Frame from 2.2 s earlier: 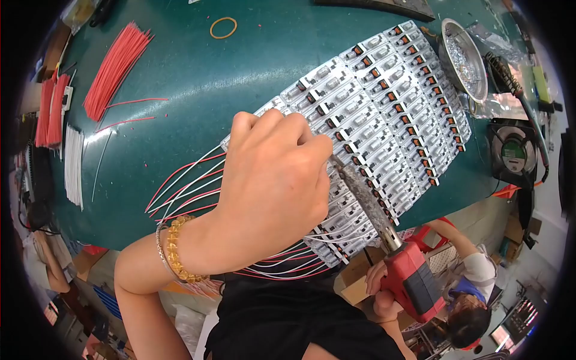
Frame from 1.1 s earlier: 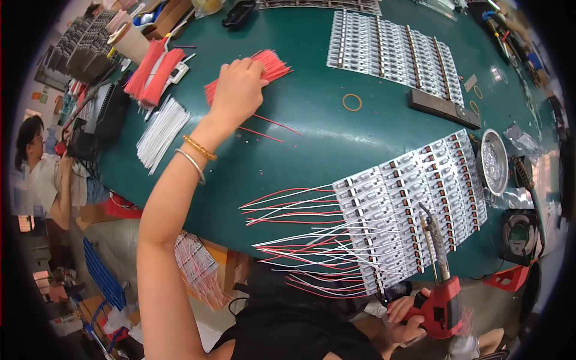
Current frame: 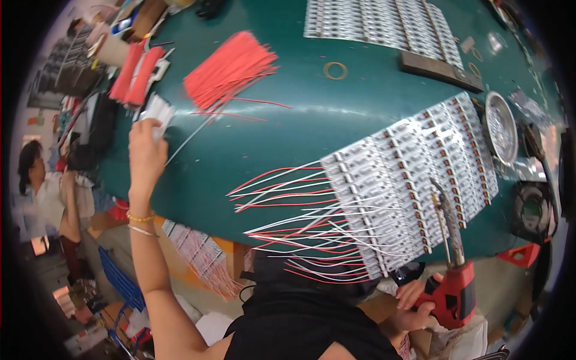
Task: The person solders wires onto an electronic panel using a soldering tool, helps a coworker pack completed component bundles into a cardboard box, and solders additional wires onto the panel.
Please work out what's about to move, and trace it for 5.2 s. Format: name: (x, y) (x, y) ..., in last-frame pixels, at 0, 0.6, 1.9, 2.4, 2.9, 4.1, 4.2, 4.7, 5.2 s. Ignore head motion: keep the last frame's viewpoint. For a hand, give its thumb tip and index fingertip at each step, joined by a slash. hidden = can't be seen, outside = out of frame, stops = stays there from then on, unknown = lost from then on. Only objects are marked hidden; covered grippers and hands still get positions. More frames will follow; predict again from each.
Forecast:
red soldering gun: (457, 279) (458, 280) (432, 291) (435, 291) (437, 284) (444, 266) (444, 265) (434, 270) (453, 280)
small bunch of white wires: hidden (146, 111) (297, 166) (298, 166) (298, 158) stops
left hand: (157, 139)/(156, 123) (146, 115)/(145, 114) (371, 186)/(368, 186) (370, 185)/(371, 186) (370, 174)/(370, 176) (365, 160)/(364, 158) stops
right hand: (434, 309)/(440, 270) (433, 312)/(439, 269) (399, 320)/(402, 315) (412, 324)/(412, 284) (399, 304)/(404, 289) (424, 312)/(427, 259) (425, 311)/(426, 259) (396, 285)/(401, 277) (432, 315)/(429, 274)

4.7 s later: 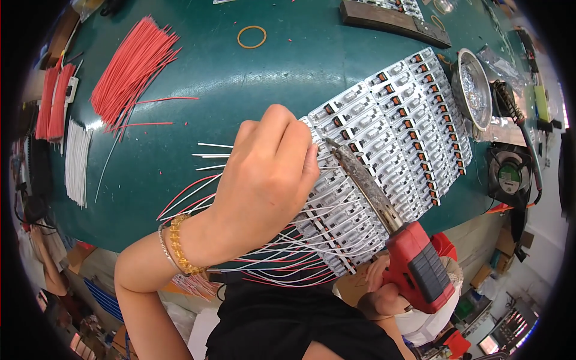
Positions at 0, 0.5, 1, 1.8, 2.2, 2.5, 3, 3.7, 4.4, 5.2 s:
red soldering gun: (409, 247) (431, 255) (416, 227) (442, 248) (442, 256) (442, 255) (444, 239) (419, 214) (421, 211) (418, 206)
small bunch of white wires: (221, 157) (225, 154) (215, 151) (257, 148) stops
single white wire: hidden hidden hidden hidden hidden (70, 165) (190, 133) (272, 139) stops
left hand: (302, 149)/(300, 147) (308, 149)/(305, 145) (301, 135)/(296, 133) (216, 136)/(216, 118) (83, 158)/(80, 157) (74, 163)/(72, 166) (188, 137)/(183, 135) (276, 136)/(269, 137) (278, 134)/(272, 135) (280, 133)/(272, 135)
right hand: (369, 267)/(373, 258) (413, 294)/(403, 249) (403, 284)/(400, 232) (407, 296)/(413, 237) (411, 301)/(412, 240) (415, 299)/(417, 239) (420, 295)/(415, 230) (404, 278)/(405, 223) (396, 275)/(406, 222) (396, 270)/(403, 217)

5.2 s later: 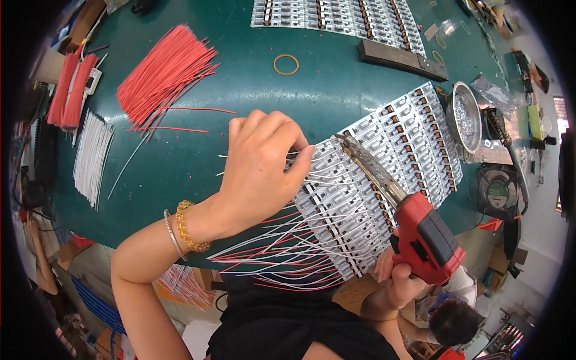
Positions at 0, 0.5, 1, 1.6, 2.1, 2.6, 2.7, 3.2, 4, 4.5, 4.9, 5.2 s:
red soldering gun: (415, 217) (411, 217) (514, 249) (494, 220) (481, 233) (478, 254) (475, 264) (427, 245) (409, 242) (418, 241) (419, 247) (411, 245)
single white wire: (293, 152) (294, 151) (287, 153) (270, 157) stops
bunch of red wires: hidden hidden hidden (161, 87) (158, 56) (146, 72) (215, 75) (287, 151) (291, 151) (287, 151) (295, 159) (293, 160)
left hand: (302, 151)/(295, 153) (301, 149)/(295, 151) (301, 150)/(293, 151) (161, 105)/(167, 82) (152, 67)/(155, 61) (159, 75)/(179, 73) (222, 83)/(233, 85) (310, 150)/(296, 151) (313, 150)/(299, 152) (311, 150)/(296, 151) (319, 160)/(307, 159) (314, 163)/(305, 162)
right hand: (398, 270)/(402, 228) (391, 265)/(396, 236) (487, 282)/(493, 240) (476, 249)/(479, 217) (462, 258)/(464, 231) (457, 283)/(462, 245) (452, 300)/(457, 250) (405, 295)/(401, 241) (377, 277)/(389, 256) (394, 286)/(402, 240) (405, 295)/(397, 244) (397, 287)/(390, 254)

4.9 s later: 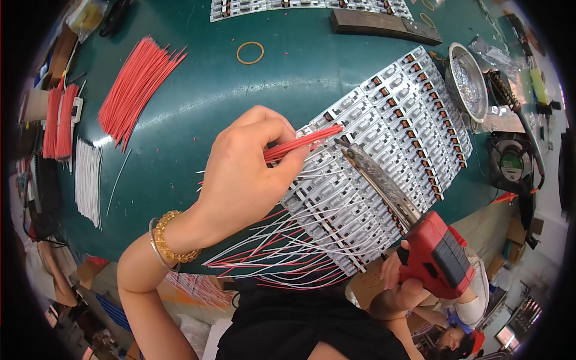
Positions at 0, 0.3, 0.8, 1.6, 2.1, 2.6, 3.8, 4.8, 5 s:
red soldering gun: (428, 235) (420, 231) (425, 239) (425, 247) (429, 250) (440, 258) (422, 251) (439, 261) (439, 264)
bunch of red wires: (275, 153) (273, 153) (274, 152) (284, 161) (289, 162) (298, 172) (326, 167) (307, 168) (293, 191)
left hand: (301, 150)/(288, 151) (298, 154)/(287, 154) (300, 152)/(288, 150) (303, 163)/(294, 162) (304, 161)/(295, 163) (314, 173)/(304, 170) (320, 175)/(317, 164) (298, 154)/(309, 150) (314, 181)/(314, 178)
right hand: (413, 292)/(404, 232) (406, 280)/(399, 242) (389, 277)/(409, 239) (396, 282)/(390, 277) (391, 275)/(397, 256) (419, 310)/(414, 248) (407, 285)/(396, 281) (420, 303)/(414, 251) (423, 304)/(413, 253)

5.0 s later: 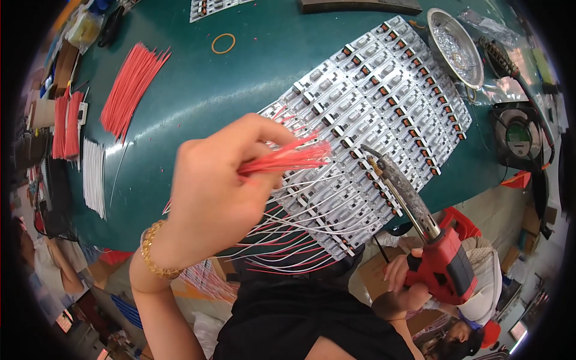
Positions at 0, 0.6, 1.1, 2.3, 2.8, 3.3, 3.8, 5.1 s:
red soldering gun: (441, 249) (419, 244) (428, 248) (423, 250) (427, 257) (434, 263) (422, 262) (425, 270)
bunch of red wires: (260, 165) (288, 157) (291, 154) (293, 172) (293, 172) (306, 182) (307, 184) (316, 193)
left hand: (281, 154)/(281, 151) (296, 162)/(288, 153) (298, 161)/(290, 152) (302, 170)/(296, 171) (301, 170)/(297, 169) (316, 183)/(309, 181) (312, 184)/(309, 180) (320, 192)/(316, 189)
right hand: (423, 295)/(412, 237) (383, 268)/(384, 263) (410, 292)/(404, 235) (397, 288)/(389, 282) (393, 297)/(392, 286) (413, 309)/(407, 253) (393, 292)/(391, 293) (384, 302)/(393, 295)

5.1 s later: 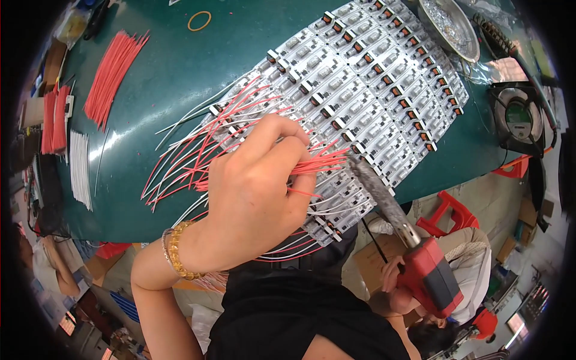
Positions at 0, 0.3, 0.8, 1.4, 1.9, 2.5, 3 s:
red soldering gun: (423, 258) (433, 257) (436, 263) (420, 258) (407, 267) (371, 217) (348, 211)
bunch of red wires: (297, 168) (294, 168) (305, 179) (305, 181) (292, 180) (250, 162) hidden
left hand: (302, 168)/(296, 164) (300, 166)/(300, 160) (310, 172)/(306, 169) (312, 175)/(309, 174) (297, 177)/(299, 172) (278, 161)/(266, 140) (221, 134)/(215, 126)
right hand: (378, 292)/(389, 285) (405, 305)/(399, 260) (415, 308)/(412, 244) (394, 292)/(392, 280) (367, 297)/(373, 276) (334, 253)/(391, 231) (316, 235)/(380, 223)

